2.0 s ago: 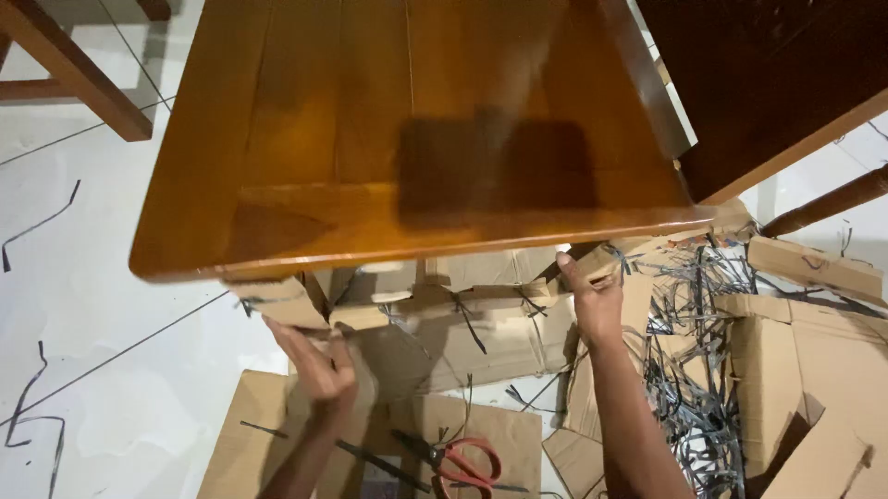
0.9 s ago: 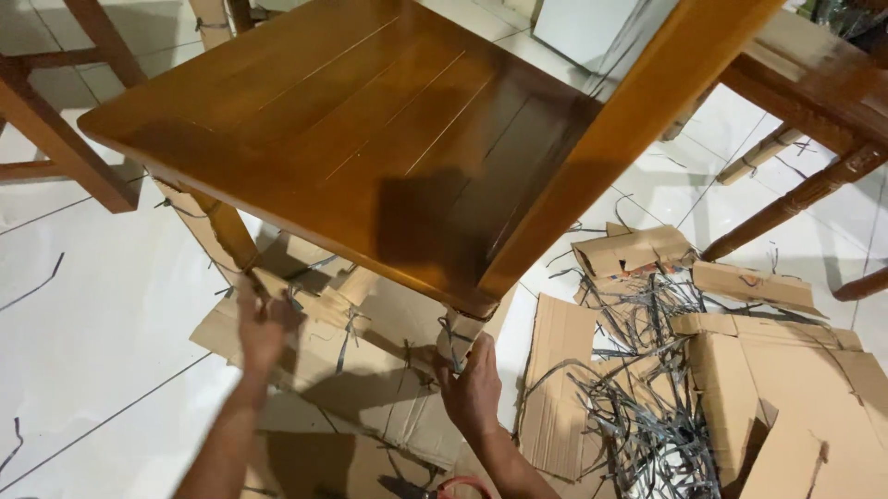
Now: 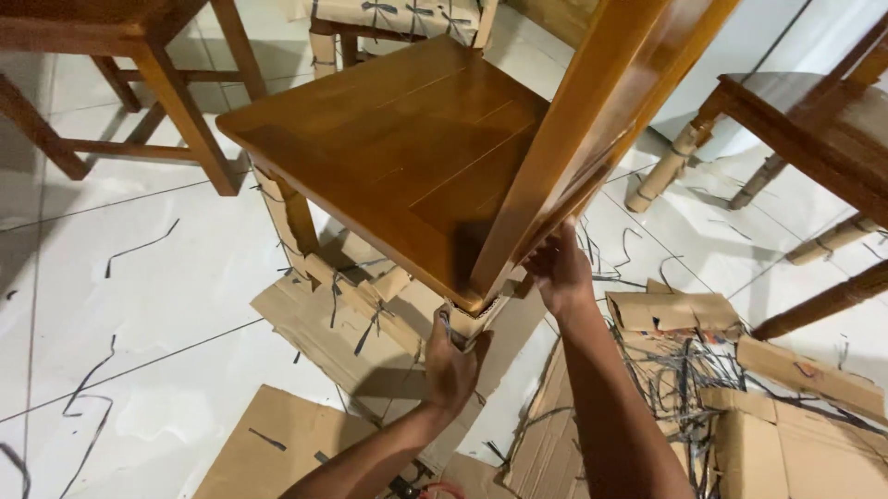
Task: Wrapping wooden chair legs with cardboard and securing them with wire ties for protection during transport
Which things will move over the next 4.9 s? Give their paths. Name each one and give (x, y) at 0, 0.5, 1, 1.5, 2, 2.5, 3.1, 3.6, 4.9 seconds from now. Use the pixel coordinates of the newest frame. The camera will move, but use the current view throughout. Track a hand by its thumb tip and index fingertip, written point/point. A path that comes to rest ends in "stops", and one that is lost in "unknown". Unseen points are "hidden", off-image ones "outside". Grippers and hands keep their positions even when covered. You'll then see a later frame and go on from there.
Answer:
glossy brown wooden chair: (465, 159) (479, 156) (552, 143) (536, 138) (511, 145) (461, 157) (447, 181) stops
corrugated cardboard wrapping piece: (551, 423) (551, 423) (551, 423) (551, 423) (551, 423) (551, 423) (551, 423) (551, 423) (504, 426)
left hand: (488, 336)/(458, 308) (483, 338)/(470, 325) (428, 324)/(413, 282) (430, 306)/(385, 285) (382, 279)/(364, 251) (322, 241)/(292, 234) (346, 350)/(340, 352) (443, 429)/(444, 425) (460, 446)/(459, 436)
right hand: (562, 221)/(538, 229) (567, 202)/(537, 209) (562, 252)/(551, 248) (644, 244)/(625, 256) (620, 259)/(588, 266) (539, 300)/(508, 302) (523, 393)/(521, 410) (581, 482)/(600, 455) (522, 458)/(537, 471)

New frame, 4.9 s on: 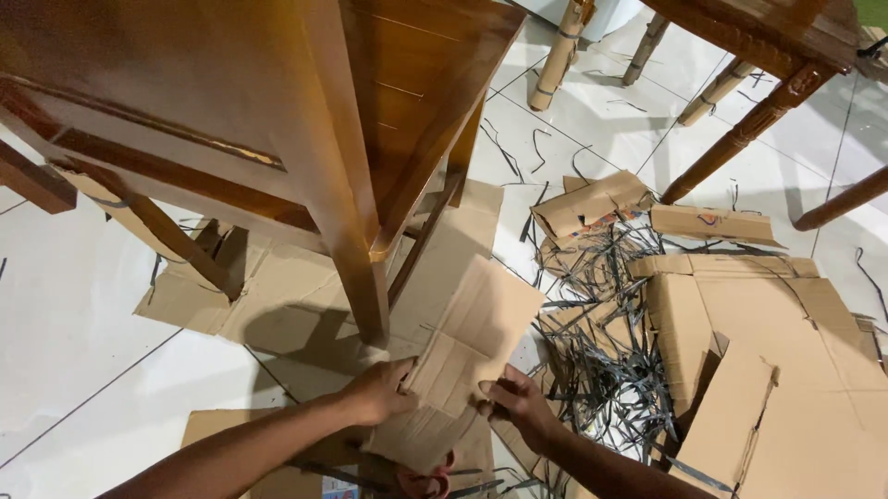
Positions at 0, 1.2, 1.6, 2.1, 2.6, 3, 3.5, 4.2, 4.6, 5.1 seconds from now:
corrugated cardboard wrapping piece: (458, 363) (378, 306) (376, 311) (374, 307) (364, 309) (364, 299) (363, 296) (366, 294) (363, 294) (371, 299)
left hand: (419, 397)/(417, 387) (356, 341)/(354, 335) (365, 344)/(354, 337) (360, 348)/(354, 348) (351, 342)/(335, 346) (356, 320)/(328, 308) (378, 309)/(356, 289) (369, 304)/(356, 291) (376, 306)/(374, 278) (389, 335)/(383, 312)
right hand: (482, 387)/(499, 394) (414, 312)/(417, 300) (388, 325)/(420, 272) (349, 346)/(410, 261) (348, 340)/(401, 266) (346, 329)/(380, 280) (353, 325)/(376, 302) (353, 329)/(371, 293) (359, 333)/(372, 309) (369, 348)/(376, 288)

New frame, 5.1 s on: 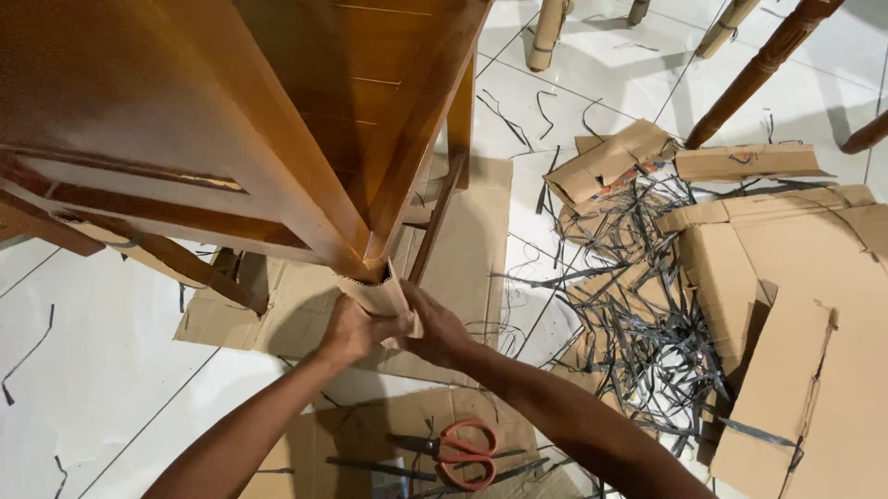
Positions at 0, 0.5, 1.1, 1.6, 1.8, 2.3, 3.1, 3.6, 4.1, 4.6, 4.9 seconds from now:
left hand: (413, 329)/(404, 306) (408, 336)/(402, 296) (418, 334)/(411, 297) (407, 332)/(400, 316) (410, 334)/(403, 310) (408, 331)/(402, 309) (399, 329)/(387, 291) (423, 307)/(401, 298) (416, 307)/(400, 288) (415, 312)/(409, 296) (424, 317)/(405, 290)
right hand: (395, 345)/(393, 284) (401, 340)/(415, 300) (399, 338)/(413, 302) (393, 341)/(402, 319) (399, 335)/(415, 297) (398, 329)/(398, 308) (386, 327)/(398, 320) (394, 335)/(407, 302) (398, 337)/(397, 316) (407, 350)/(419, 320) (401, 344)/(412, 321)

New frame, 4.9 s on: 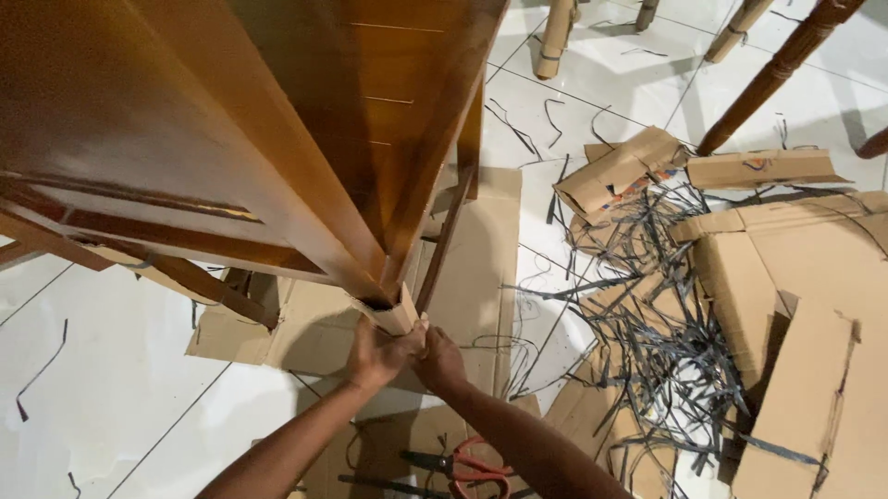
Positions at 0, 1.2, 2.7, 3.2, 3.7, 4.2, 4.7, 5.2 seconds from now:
black tie strip: hidden hidden (657, 352) (611, 319) (517, 277) (471, 294) (423, 311) (372, 330)
left hand: (433, 332)/(414, 306) (427, 318)/(413, 301) (418, 326)/(405, 318) (417, 325)/(399, 311) (431, 323)/(413, 308) (423, 316)/(402, 285) (412, 306)/(391, 273) (376, 334)/(357, 297)
right hand: (410, 359)/(421, 335) (569, 421)/(565, 408) (657, 365)/(661, 361) (619, 329)/(610, 339) (535, 300)/(531, 302) (415, 298)/(410, 301) (383, 333)/(389, 306) (377, 329)/(384, 308)

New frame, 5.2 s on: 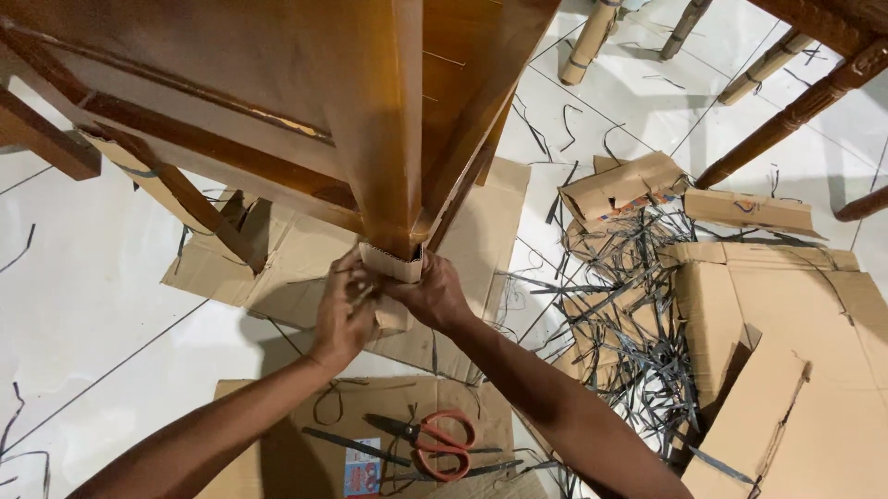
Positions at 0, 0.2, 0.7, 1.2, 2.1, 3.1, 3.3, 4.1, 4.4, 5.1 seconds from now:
black tie strip: (372, 284) (365, 280) (380, 284) (413, 284) (408, 302) (406, 305) (405, 305) (400, 297) (403, 299) (415, 292)
left hand: (374, 289)/(362, 250) (351, 271)/(369, 274) (376, 275)/(382, 285) (402, 293)/(408, 301) (409, 308)/(416, 311) (418, 316)/(416, 327) (419, 316)/(420, 317) (416, 311)/(416, 296) (401, 299)/(402, 299) (399, 298)/(397, 302)
right hand: (380, 283)/(389, 265) (381, 282)/(387, 268) (385, 288)/(405, 271) (431, 299)/(421, 264) (425, 340)/(415, 337) (408, 375)/(405, 376) (424, 330)/(426, 331) (410, 315)/(417, 322) (430, 339)/(437, 347) (456, 318)/(455, 325)

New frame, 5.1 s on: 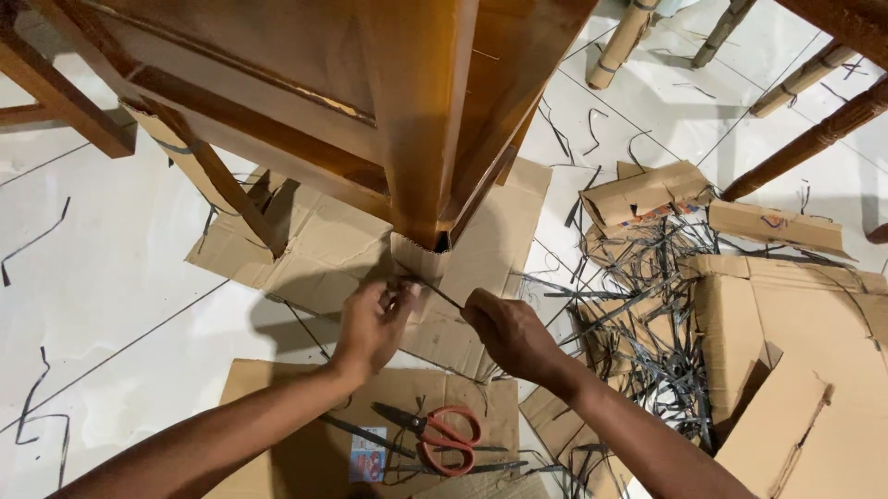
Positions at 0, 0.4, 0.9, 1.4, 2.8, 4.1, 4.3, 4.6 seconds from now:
black tie strip: (430, 287) (423, 295) (422, 298) (413, 285) (405, 274) stops
left hand: (413, 292)/(411, 296) (420, 285)/(412, 304) (408, 294)/(404, 305) (415, 287)/(411, 305) (417, 273)/(422, 291) (412, 305)/(415, 320) (416, 307)/(406, 329) (386, 297)/(373, 312)
right hand: (469, 315)/(468, 322) (451, 336)/(449, 349) (434, 322)/(436, 312) (428, 291)/(421, 288) (420, 287)/(427, 292) (433, 229)/(433, 212) (438, 227)/(434, 214) (431, 220)/(430, 219)

